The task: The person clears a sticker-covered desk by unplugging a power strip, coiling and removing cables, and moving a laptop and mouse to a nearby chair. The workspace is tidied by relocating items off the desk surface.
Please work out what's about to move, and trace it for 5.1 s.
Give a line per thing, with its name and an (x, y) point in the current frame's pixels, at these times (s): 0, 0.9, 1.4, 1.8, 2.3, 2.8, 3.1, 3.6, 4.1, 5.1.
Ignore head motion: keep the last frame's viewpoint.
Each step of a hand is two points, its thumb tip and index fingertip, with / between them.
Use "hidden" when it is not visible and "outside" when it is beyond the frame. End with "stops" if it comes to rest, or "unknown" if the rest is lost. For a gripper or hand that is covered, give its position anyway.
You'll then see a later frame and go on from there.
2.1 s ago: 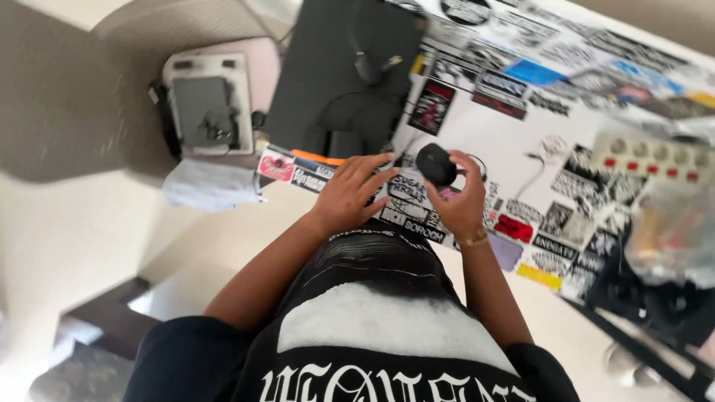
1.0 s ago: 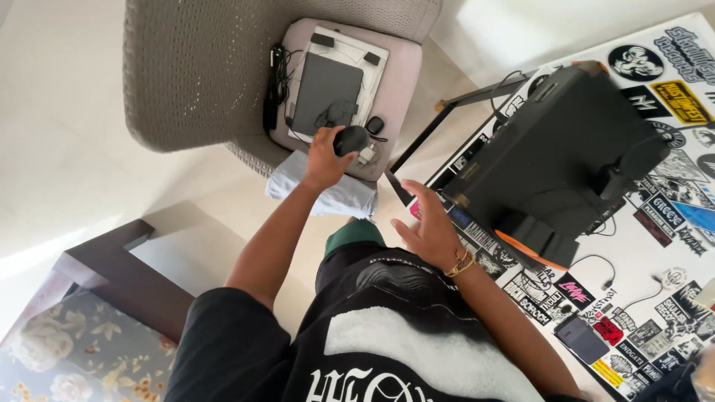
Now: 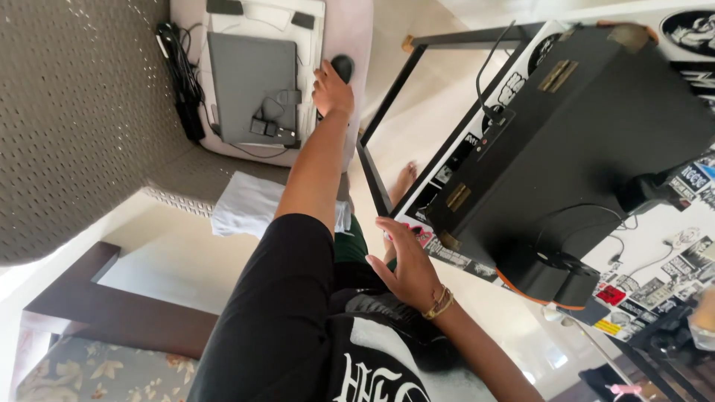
black computer mouse: (341, 69) (349, 83) stops
black and orange mini speaker pair: (547, 279) (547, 279) (567, 284) (557, 277) (600, 294) outside (605, 269) (619, 266) (592, 270) (644, 335)
left hand: (348, 86)/(323, 62) (421, 198)/(420, 181) (560, 327)/(607, 291) (550, 306)/(582, 273) (615, 349)/(619, 297) outside (601, 295)/(616, 260) (618, 290)/(622, 254) (582, 285)/(598, 256) (607, 341)/(627, 330)
right hand: (369, 255)/(375, 222) (551, 341)/(584, 311) (605, 338)/(640, 301) (591, 340)/(626, 300) (596, 343)/(631, 306) (603, 336)/(632, 317) (550, 311)/(567, 298) (564, 290)/(590, 278) (597, 296)/(621, 282) outside

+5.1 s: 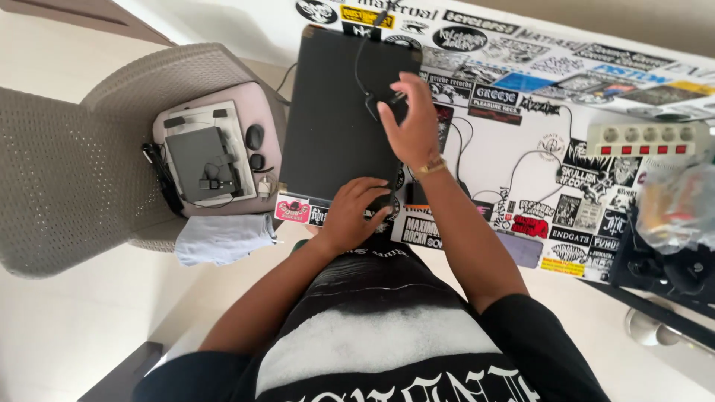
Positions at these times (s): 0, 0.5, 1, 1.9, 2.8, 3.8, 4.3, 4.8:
black power adapter with cable: (389, 107) (344, 37) (286, 106) (319, 133) (320, 141) (425, 173) (387, 186) (423, 167)
left hand: (388, 207)/(390, 190) (298, 203)/(294, 186) (277, 137)/(276, 125) (299, 112)/(302, 111) (280, 152)/(290, 131) (390, 213)/(397, 215) (326, 67)/(355, 57) (243, 30)/(256, 63)
right hand: (381, 102)/(392, 88) (344, 53)/(315, 28) (291, 123)/(255, 112) (295, 147)/(270, 128) (295, 160)/(280, 138) (417, 177)/(421, 176) (386, 194)/(387, 195) (422, 169)/(420, 171)

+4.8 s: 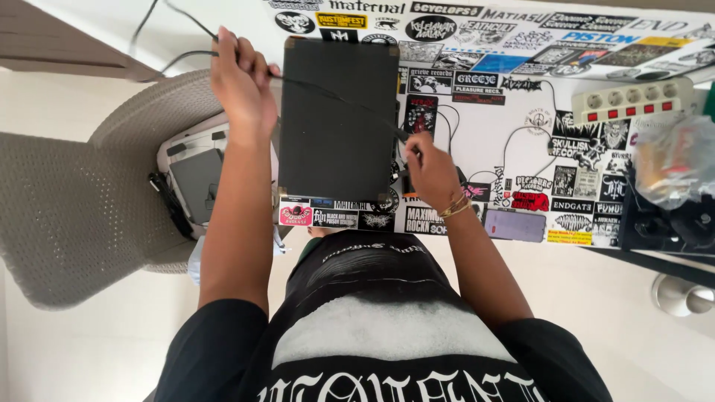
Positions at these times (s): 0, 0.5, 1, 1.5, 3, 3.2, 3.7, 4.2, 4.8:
black power adapter with cable: (407, 143) (461, 149) (486, 147) (465, 137) (475, 116) (475, 116) (475, 116) (475, 116) hidden
black case with brass corners: (338, 118) (338, 118) (338, 118) (338, 118) (335, 118) (334, 124) (333, 122) (311, 154) (184, 362)
left hand: (222, 35)/(237, 63) (419, 148)/(426, 142) (426, 199)/(435, 187) (392, 204)/(400, 196) (332, 193)/(334, 192) (330, 190)/(328, 191) (340, 183)/(329, 190) (316, 228)/(307, 224) outside
right hand: (409, 149)/(407, 151) (446, 164)/(465, 113) (519, 107)/(503, 119) (508, 111)/(498, 119) (410, 71)/(413, 86) (388, 67)/(386, 75) (376, 72)/(384, 77) (364, 98)/(365, 99) (218, 307)/(224, 298)

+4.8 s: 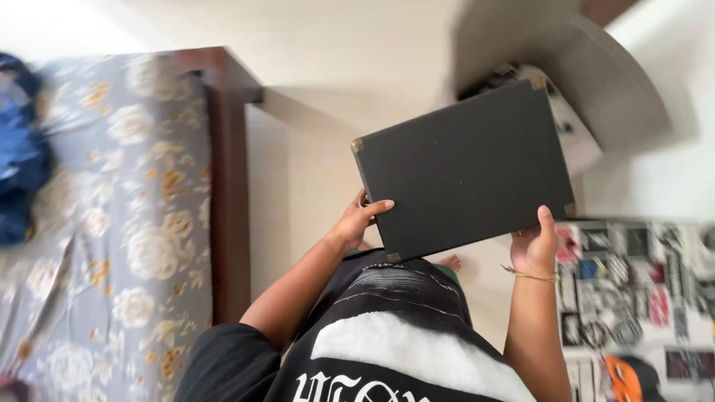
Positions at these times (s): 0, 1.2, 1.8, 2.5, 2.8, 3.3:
black case with brass corners: (464, 168) (96, 98) (68, 99) (75, 107) stops
left hand: (396, 203)/(382, 185) (103, 153)/(120, 166) (76, 145)/(93, 157) (69, 160)/(94, 178) (89, 170)/(106, 169) (125, 116)/(131, 125)
right hand: (544, 203)/(536, 202) (127, 45)/(146, 54) (82, 54)/(114, 61) (99, 76)/(129, 67) (96, 45)/(130, 63) (150, 33)/(159, 51)

